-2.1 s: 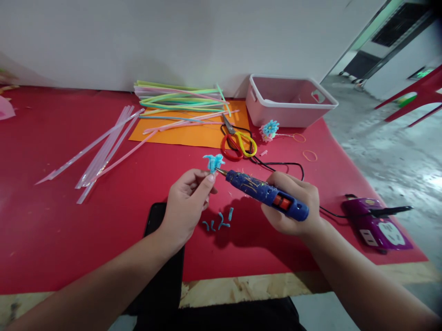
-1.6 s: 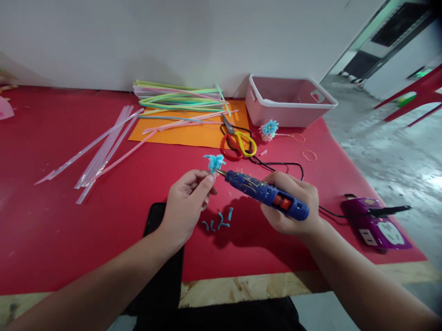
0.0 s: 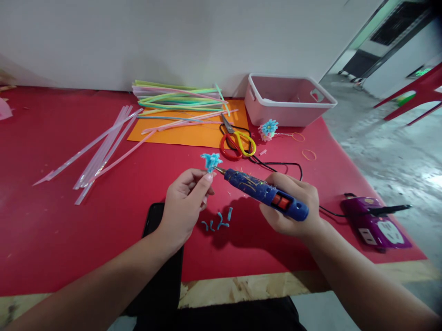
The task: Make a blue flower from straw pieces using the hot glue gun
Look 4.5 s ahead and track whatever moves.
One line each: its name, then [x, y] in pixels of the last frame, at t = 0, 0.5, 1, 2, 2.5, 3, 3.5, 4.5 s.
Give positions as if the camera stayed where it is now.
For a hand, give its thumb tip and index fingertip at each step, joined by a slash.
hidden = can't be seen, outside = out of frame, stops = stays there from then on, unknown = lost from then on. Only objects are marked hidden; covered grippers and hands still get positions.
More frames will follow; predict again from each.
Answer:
blue straw flower: [211, 162] [210, 162] [204, 159] [209, 161] [215, 164] [224, 170] [222, 169] [235, 185]
dark blue hot glue gun: [262, 190] [262, 190] [256, 177] [245, 178] stops
small blue straw piece: [230, 214] [230, 214] [230, 214] [228, 214] [240, 208] [238, 197] [242, 190] [243, 189]
left hand: [212, 175]/[209, 181] [212, 175]/[208, 182] [209, 171]/[206, 179] [213, 172]/[209, 180] [218, 176]/[213, 183] [233, 183]/[219, 187] [230, 183]/[218, 185] [231, 198]/[227, 205]
right hand: [263, 200]/[271, 200] [265, 201]/[265, 196] [269, 190]/[260, 177] [235, 213]/[231, 217] [250, 200]/[234, 206] [250, 193]/[240, 197] [247, 191]/[241, 190] [246, 192]/[248, 198]

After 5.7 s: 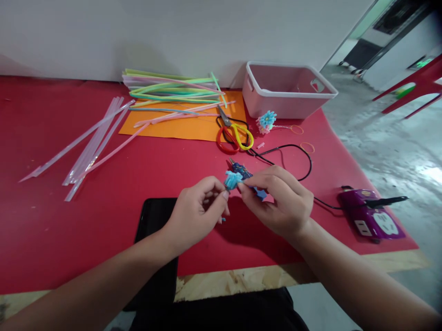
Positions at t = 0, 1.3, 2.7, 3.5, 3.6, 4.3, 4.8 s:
blue straw flower: [232, 180] [214, 163] [234, 181] [233, 181] [233, 181] [203, 157] [211, 160]
small blue straw piece: hidden [234, 199] [239, 186] [238, 184] [238, 184] hidden hidden
left hand: [228, 194]/[223, 201] [217, 176]/[212, 183] [238, 194]/[225, 202] [231, 195]/[224, 201] [231, 195]/[224, 201] [206, 168]/[206, 175] [214, 171]/[213, 179]
right hand: [244, 186]/[246, 189] [236, 199]/[233, 181] [247, 186]/[243, 187] [247, 184]/[242, 190] [247, 183]/[243, 188] [223, 213]/[216, 214] [233, 203]/[223, 206]

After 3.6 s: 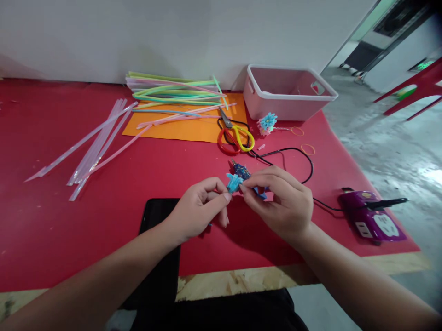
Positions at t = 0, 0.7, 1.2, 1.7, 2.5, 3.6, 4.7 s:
blue straw flower: [234, 182] [205, 158] [213, 161] [213, 163] [227, 168] [235, 182] [237, 182]
small blue straw piece: hidden [218, 212] hidden hidden [236, 198] [243, 186] [244, 183]
left hand: [232, 196]/[226, 201] [208, 169]/[208, 176] [216, 172]/[215, 180] [214, 175]/[213, 180] [228, 181]/[217, 187] [227, 197]/[228, 205] [233, 194]/[226, 202]
right hand: [248, 184]/[244, 189] [225, 213]/[217, 215] [234, 203]/[224, 206] [240, 193]/[234, 194] [243, 197]/[237, 199] [250, 188]/[247, 189] [249, 191]/[245, 192]

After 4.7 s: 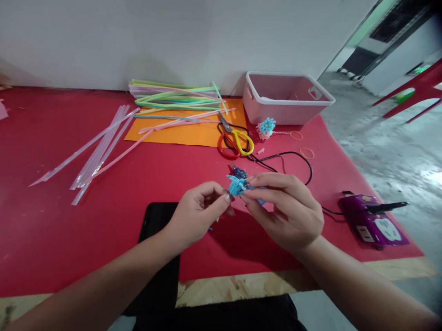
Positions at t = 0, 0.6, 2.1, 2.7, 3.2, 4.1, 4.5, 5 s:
blue straw flower: [237, 186] [235, 186] [207, 160] stops
dark blue hot glue gun: [242, 175] [242, 175] [242, 175] [242, 175] [242, 175] [242, 175] [250, 186] [278, 189]
left hand: [233, 198]/[226, 205] [231, 197]/[226, 206] [208, 170]/[204, 180] [207, 168]/[203, 180] [209, 168]/[204, 179] [203, 166]/[205, 177] [203, 168]/[205, 179] [201, 170]/[204, 181]
right hand: [248, 195]/[245, 196] [249, 192]/[246, 192] [250, 173]/[245, 171] [251, 172]/[245, 173] [258, 173]/[254, 179] [223, 217]/[210, 218] [275, 189]/[256, 178] [263, 190]/[261, 180]

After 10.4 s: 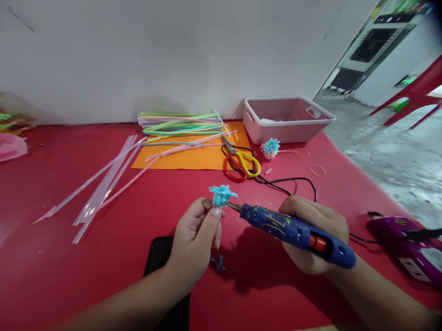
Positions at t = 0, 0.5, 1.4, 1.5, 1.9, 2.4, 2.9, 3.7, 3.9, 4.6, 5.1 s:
blue straw flower: [221, 195] [221, 194] [221, 195] [222, 195] [221, 195] [221, 195] [216, 192] [205, 186] [206, 186] [231, 199] [227, 207]
dark blue hot glue gun: [291, 232] [292, 232] [291, 230] [291, 230] [293, 230] [294, 232] [297, 229] [252, 211] stops
small blue straw piece: [221, 263] [221, 263] [221, 263] [221, 263] [221, 263] [221, 263] [221, 263] [222, 266] [227, 271] [250, 229] [272, 215]
left hand: [216, 207]/[219, 220] [217, 207]/[218, 220] [218, 207]/[218, 221] [217, 207]/[218, 221] [217, 206]/[218, 221] [217, 207]/[217, 221] [210, 203]/[214, 215] [202, 195]/[205, 214] [204, 196]/[207, 213] [231, 208]/[228, 223] [235, 218]/[237, 234]
right hand: [284, 232]/[285, 228] [285, 233]/[288, 231] [284, 232]/[284, 228] [284, 232]/[285, 229] [285, 228]/[278, 219] [286, 232]/[282, 224] [288, 227]/[284, 218] [227, 264]/[223, 265] [236, 267]/[235, 276] [255, 227]/[247, 224] [264, 217]/[266, 213]

